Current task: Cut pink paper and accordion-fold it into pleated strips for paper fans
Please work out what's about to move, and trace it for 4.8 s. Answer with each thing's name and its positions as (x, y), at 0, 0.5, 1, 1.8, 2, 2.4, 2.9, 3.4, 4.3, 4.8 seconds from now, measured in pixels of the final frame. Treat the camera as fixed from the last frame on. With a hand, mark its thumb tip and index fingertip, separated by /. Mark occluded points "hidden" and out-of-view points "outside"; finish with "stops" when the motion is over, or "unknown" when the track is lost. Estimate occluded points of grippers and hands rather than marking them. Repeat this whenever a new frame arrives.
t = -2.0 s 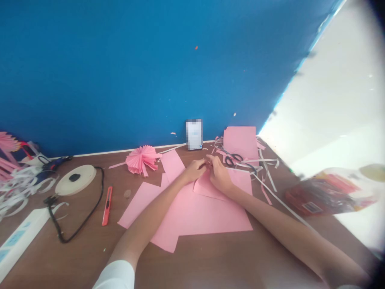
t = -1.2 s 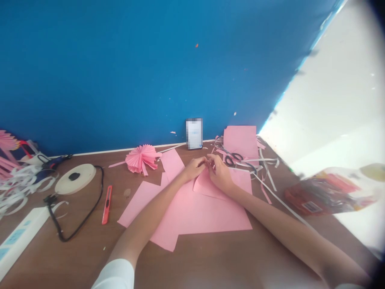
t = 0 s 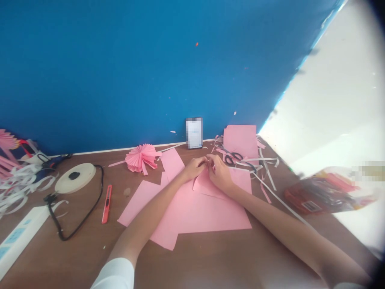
folded pink paper sheet: (221, 183) (221, 183) (222, 183) (221, 182) (221, 181) (220, 179) (221, 174) (222, 171) (213, 176) (214, 178)
left hand: (207, 164)/(211, 165) (207, 163)/(211, 165) (207, 163)/(210, 165) (205, 162)/(206, 165) (203, 159)/(204, 163) (200, 158)/(200, 161) (199, 158)/(197, 161) (198, 158)/(196, 162) (193, 154)/(190, 158) (198, 154)/(193, 159)
right hand: (210, 165)/(207, 157) (211, 165)/(207, 153) (210, 164)/(209, 152) (213, 164)/(208, 155) (215, 164)/(209, 155) (218, 166)/(209, 160) (225, 161)/(220, 162) (229, 162)/(226, 166) (215, 160)/(216, 161) (222, 157)/(219, 159)

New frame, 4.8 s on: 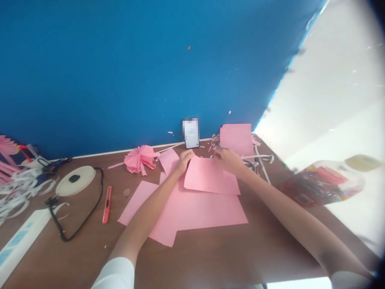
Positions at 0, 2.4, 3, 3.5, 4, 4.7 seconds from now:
folded pink paper sheet: (211, 176) (204, 168) (210, 169) (206, 168) (202, 167) (206, 172)

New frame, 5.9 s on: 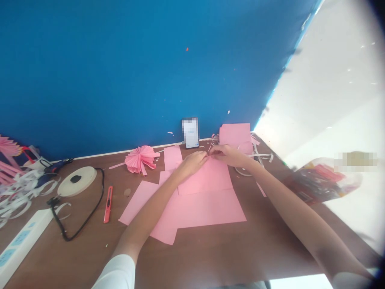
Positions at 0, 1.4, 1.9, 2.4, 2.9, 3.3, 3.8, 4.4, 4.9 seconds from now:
folded pink paper sheet: (205, 175) (203, 175) (206, 174) (207, 179) (211, 179) (212, 180) (195, 189) (197, 175) (203, 155)
left hand: (209, 157)/(206, 161) (209, 161)/(203, 161) (205, 157)/(198, 163) (207, 160)/(203, 166) (202, 168)/(194, 171) (202, 170)/(194, 173) (194, 177)/(190, 174) (189, 159)/(191, 152) (187, 158)/(191, 153)
right hand: (214, 155)/(210, 157) (212, 149)/(223, 158) (215, 146)/(225, 154) (210, 154)/(207, 154) (215, 155)/(213, 160) (213, 151)/(209, 151) (207, 171)/(211, 176) (205, 163)/(212, 168) (214, 150)/(212, 153)

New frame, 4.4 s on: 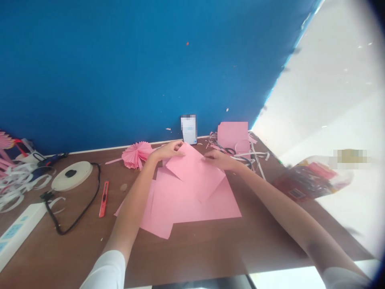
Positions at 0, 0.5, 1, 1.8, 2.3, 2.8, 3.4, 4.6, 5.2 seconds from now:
folded pink paper sheet: (194, 171) (201, 151) (200, 160) (191, 165) (189, 192) (189, 188) (193, 186) (194, 192) (196, 191)
narrow pink paper strip: hidden hidden hidden hidden hidden hidden hidden (201, 164) (200, 153)
left hand: (186, 155)/(189, 148) (184, 154)/(189, 149) (189, 158)/(191, 159) (182, 156)/(185, 149) (180, 173)/(187, 171) (182, 172)/(188, 167) (184, 170)/(191, 164) (184, 167)/(191, 163) (191, 166)/(192, 162)
right hand: (202, 159)/(209, 164) (212, 146)/(210, 149) (214, 145)/(210, 153) (204, 148)/(203, 161) (201, 172)/(206, 169) (205, 172)/(209, 171) (212, 166)/(209, 166) (214, 168)/(212, 172) (206, 154)/(206, 160)

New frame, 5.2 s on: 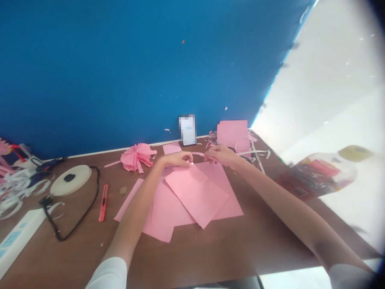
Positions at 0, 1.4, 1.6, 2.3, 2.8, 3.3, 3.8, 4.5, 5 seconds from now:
folded pink paper sheet: (197, 193) (197, 192) (197, 192) (198, 195) (198, 196) (197, 192) (200, 185) (198, 183) (203, 179)
narrow pink paper strip: (199, 154) (197, 160) (198, 162) (204, 165) (204, 163) (204, 158) (203, 156) (200, 164) (199, 161)
left hand: (191, 167)/(192, 164) (188, 155)/(187, 152) (188, 155)/(188, 152) (192, 163)/(195, 160) (195, 161)/(194, 158) (194, 159)/(192, 156) (192, 159)/(190, 157) (185, 163)/(183, 158) (182, 160)/(182, 156)
right hand: (206, 154)/(206, 161) (210, 168)/(213, 172) (215, 172)/(217, 175) (222, 176)/(227, 176) (217, 166)/(224, 169) (209, 154)/(221, 161) (209, 153)/(221, 160) (220, 163)/(218, 165) (217, 161)/(215, 163)

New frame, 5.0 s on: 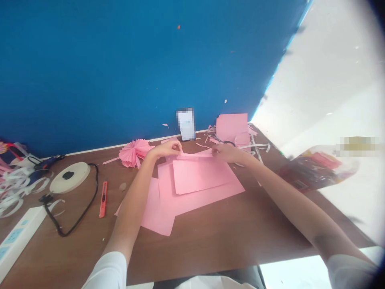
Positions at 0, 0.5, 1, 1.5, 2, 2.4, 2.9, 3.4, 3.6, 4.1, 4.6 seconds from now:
folded pink paper sheet: (202, 174) (198, 177) (200, 177) (198, 185) (201, 187) (199, 197) (205, 186) (207, 188) (208, 187) (207, 187) (202, 181)
narrow pink paper strip: (197, 156) (198, 158) (199, 156) (198, 162) (198, 162) (198, 170) (198, 162) (206, 164) (207, 163) (204, 156) (202, 149)
large pink paper sheet: (199, 184) (197, 189) (197, 191) (198, 190) (202, 196) (202, 196) (200, 186) (200, 187) (200, 187) (199, 185) (197, 184)
left hand: (181, 155)/(181, 151) (182, 162)/(181, 157) (183, 159)/(182, 156) (183, 167)/(182, 163) (184, 166)/(183, 162) (184, 169)/(184, 165) (185, 164)/(184, 161) (197, 171)/(195, 167) (198, 180)/(197, 174) (193, 174)/(193, 169) (190, 166)/(189, 162)
right hand: (216, 155)/(213, 157) (214, 156)/(215, 159) (215, 153)/(216, 157) (214, 157)/(216, 161) (215, 158)/(218, 162) (215, 166)/(217, 168) (216, 156)/(215, 158) (216, 157)/(216, 159) (216, 157)/(218, 160) (215, 151)/(217, 155) (213, 146)/(215, 149)

